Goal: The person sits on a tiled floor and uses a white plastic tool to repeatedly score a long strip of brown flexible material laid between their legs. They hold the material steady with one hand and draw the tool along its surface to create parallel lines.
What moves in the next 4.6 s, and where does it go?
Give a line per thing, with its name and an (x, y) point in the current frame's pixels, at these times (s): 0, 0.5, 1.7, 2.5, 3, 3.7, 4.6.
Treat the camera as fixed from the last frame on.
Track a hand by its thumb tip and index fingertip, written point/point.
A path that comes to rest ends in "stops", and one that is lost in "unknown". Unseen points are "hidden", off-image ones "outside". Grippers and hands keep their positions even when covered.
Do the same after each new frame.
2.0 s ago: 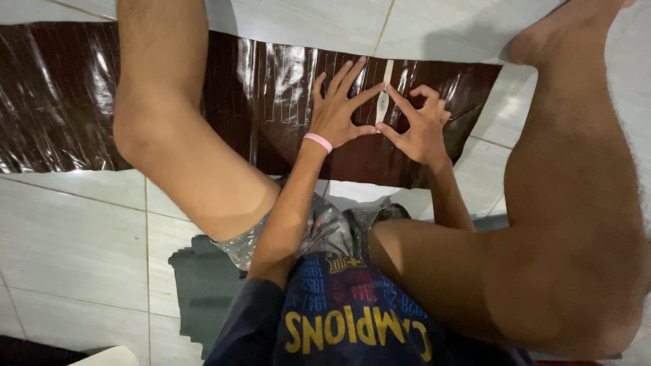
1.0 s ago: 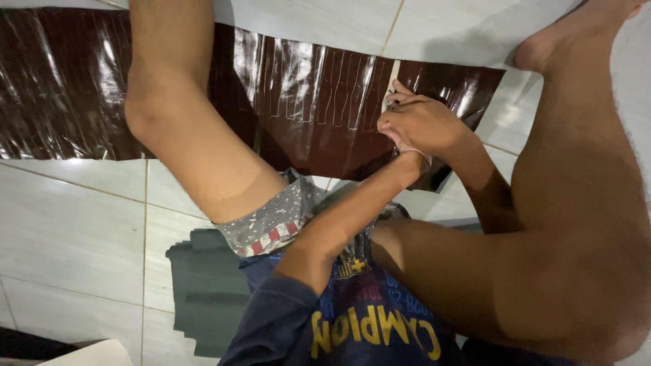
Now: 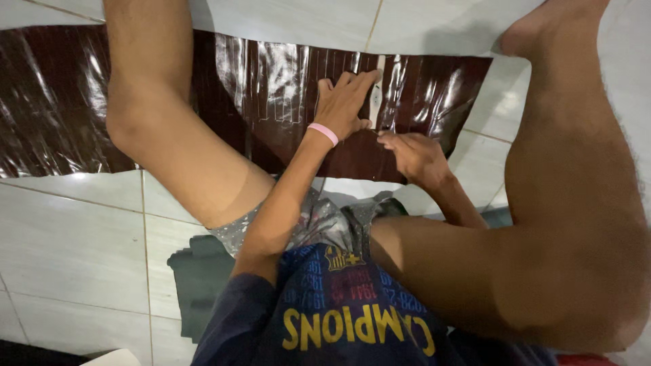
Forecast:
white plastic template: (376, 94) (379, 93) (391, 100) (393, 98) (394, 99) (387, 91) (397, 100)
thin marking pen: (378, 133) (389, 103) hidden (456, 106) (458, 107) hidden hidden
left hand: (368, 130)/(378, 76) (370, 132)/(379, 78) (379, 138)/(389, 79) (384, 136)/(393, 86) (387, 138)/(396, 85) (384, 127)/(405, 98) (383, 124)/(396, 94)
right hand: (400, 145)/(387, 139) (402, 113)/(393, 107) (434, 131)/(450, 95) (389, 127)/(400, 83) (389, 128)/(401, 84) (389, 130)/(384, 122) (420, 113)/(408, 98)

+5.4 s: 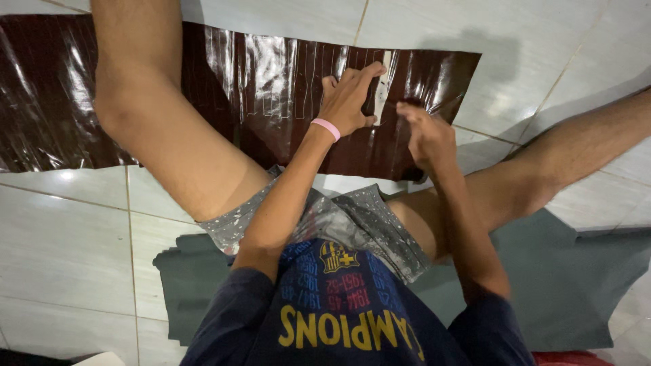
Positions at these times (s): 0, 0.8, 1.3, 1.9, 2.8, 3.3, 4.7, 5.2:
white plastic template: (381, 89) (383, 90) (400, 89) (398, 91) (397, 83) (403, 69) (405, 89) (403, 90)
thin marking pen: (395, 104) (393, 87) (425, 103) (424, 105) (420, 74) (417, 54) (413, 97) (413, 85)
left hand: (377, 126)/(383, 69) (375, 127)/(384, 71) (389, 127)/(402, 72) (389, 128)/(402, 74) (394, 121)/(419, 98) (405, 107)/(414, 86) (393, 126)/(405, 71) (393, 126)/(403, 71)
right hand: (413, 117)/(404, 115) (414, 100)/(405, 96) (451, 113)/(441, 109) (451, 112)/(440, 109) (399, 124)/(395, 119) (433, 59)/(429, 58) (431, 109)/(422, 103) (434, 96)/(424, 92)

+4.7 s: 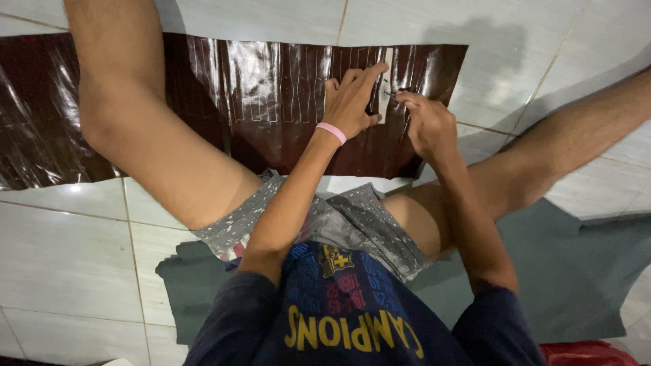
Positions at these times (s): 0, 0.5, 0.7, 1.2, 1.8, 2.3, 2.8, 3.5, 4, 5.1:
thin marking pen: (393, 95) (392, 83) (417, 83) hidden hidden hidden hidden hidden hidden (390, 134)
left hand: (377, 124)/(384, 68) (377, 124)/(382, 68) (377, 125)/(383, 70) (382, 127)/(387, 74) (379, 128)/(383, 75) (378, 127)/(384, 75) (377, 128)/(383, 75) (389, 114)/(405, 90) (383, 117)/(407, 90) (380, 123)/(387, 79)
right hand: (411, 105)/(402, 100) (413, 92)/(404, 89) (435, 92)/(426, 91) (415, 137)/(441, 124) (427, 143)/(455, 124) (418, 166)/(437, 128) (419, 164)/(436, 125) (377, 131)/(377, 126) (382, 132)/(377, 126) (404, 145)/(395, 140)

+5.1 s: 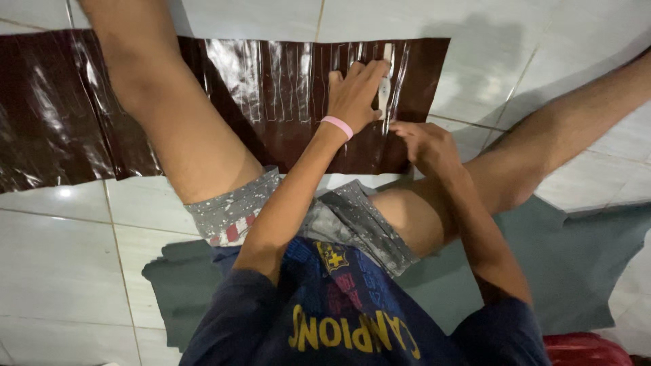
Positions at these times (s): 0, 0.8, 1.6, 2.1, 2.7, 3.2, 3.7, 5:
thin marking pen: (391, 125) (396, 94) (410, 82) (437, 88) (434, 89) (432, 88) hidden (415, 48)
left hand: (380, 114)/(389, 69) (380, 119)/(386, 66) (384, 121)/(390, 64) (392, 118)/(402, 58) (393, 119)/(404, 60) (390, 121)/(393, 56) (388, 120)/(416, 88) (388, 119)/(397, 68)
right hand: (404, 136)/(396, 131) (409, 102)/(402, 98) (432, 87)/(422, 86) (399, 118)/(407, 79) (395, 121)/(400, 82) (395, 119)/(402, 80) (400, 123)/(395, 114) (436, 56)/(428, 54)

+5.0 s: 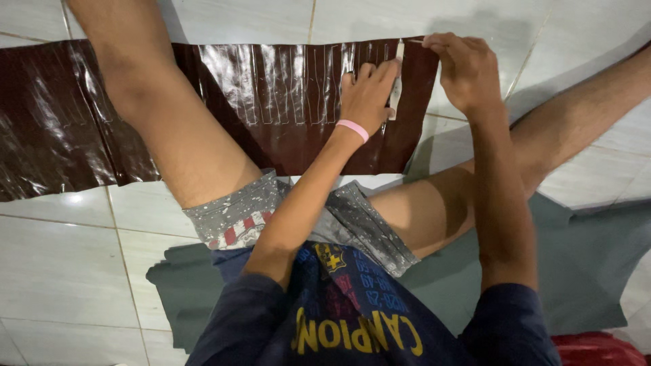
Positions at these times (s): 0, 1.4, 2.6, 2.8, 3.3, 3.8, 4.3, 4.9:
white plastic template: (397, 81) (398, 78) (411, 75) (411, 76) (412, 48) (408, 63) (413, 75) (411, 75)
thin marking pen: (417, 42) (408, 87) (433, 82) (434, 83) (448, 51) (437, 47) (427, 44) (415, 116)
left hand: (391, 115)/(398, 63) (394, 116)/(399, 57) (406, 117)/(415, 58) (406, 117)/(415, 60) (403, 99)/(417, 73) (407, 116)/(426, 93) (400, 103)/(413, 63) (404, 111)/(413, 56)
right hand: (438, 49)/(430, 48) (427, 92)/(420, 88) (463, 88)/(452, 85) (461, 89)/(452, 86) (465, 63)/(456, 63) (418, 105)/(414, 101) (448, 65)/(437, 60) (430, 125)/(424, 121)

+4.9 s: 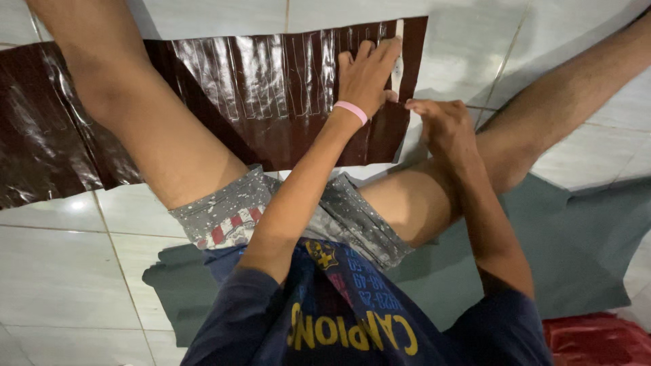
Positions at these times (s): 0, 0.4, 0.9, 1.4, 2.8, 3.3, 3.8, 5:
white plastic template: (398, 63) (397, 64) (398, 65) (398, 66) (359, 94) (319, 146) (236, 107) (200, 89)
thin marking pen: (403, 103) (413, 101) (407, 69) (408, 70) hidden hidden (371, 117) (323, 95)
long glossy brown strip: (201, 105) (201, 105) (201, 105) (201, 105) (184, 115) (253, 82) (259, 72) (240, 58)
left hand: (393, 100)/(397, 43) (395, 102)/(397, 43) (394, 103)/(398, 42) (393, 102)/(397, 41) (362, 109)/(355, 95) (324, 154)/(314, 137) (242, 122)/(230, 101) (211, 132)/(199, 94)
right hand: (419, 112)/(412, 107) (430, 107)/(419, 98) (432, 75)/(421, 74) (430, 72)/(420, 71) (435, 100)/(445, 97) (479, 45)/(495, 29) (316, 115)/(322, 93) (266, 94)/(263, 67)

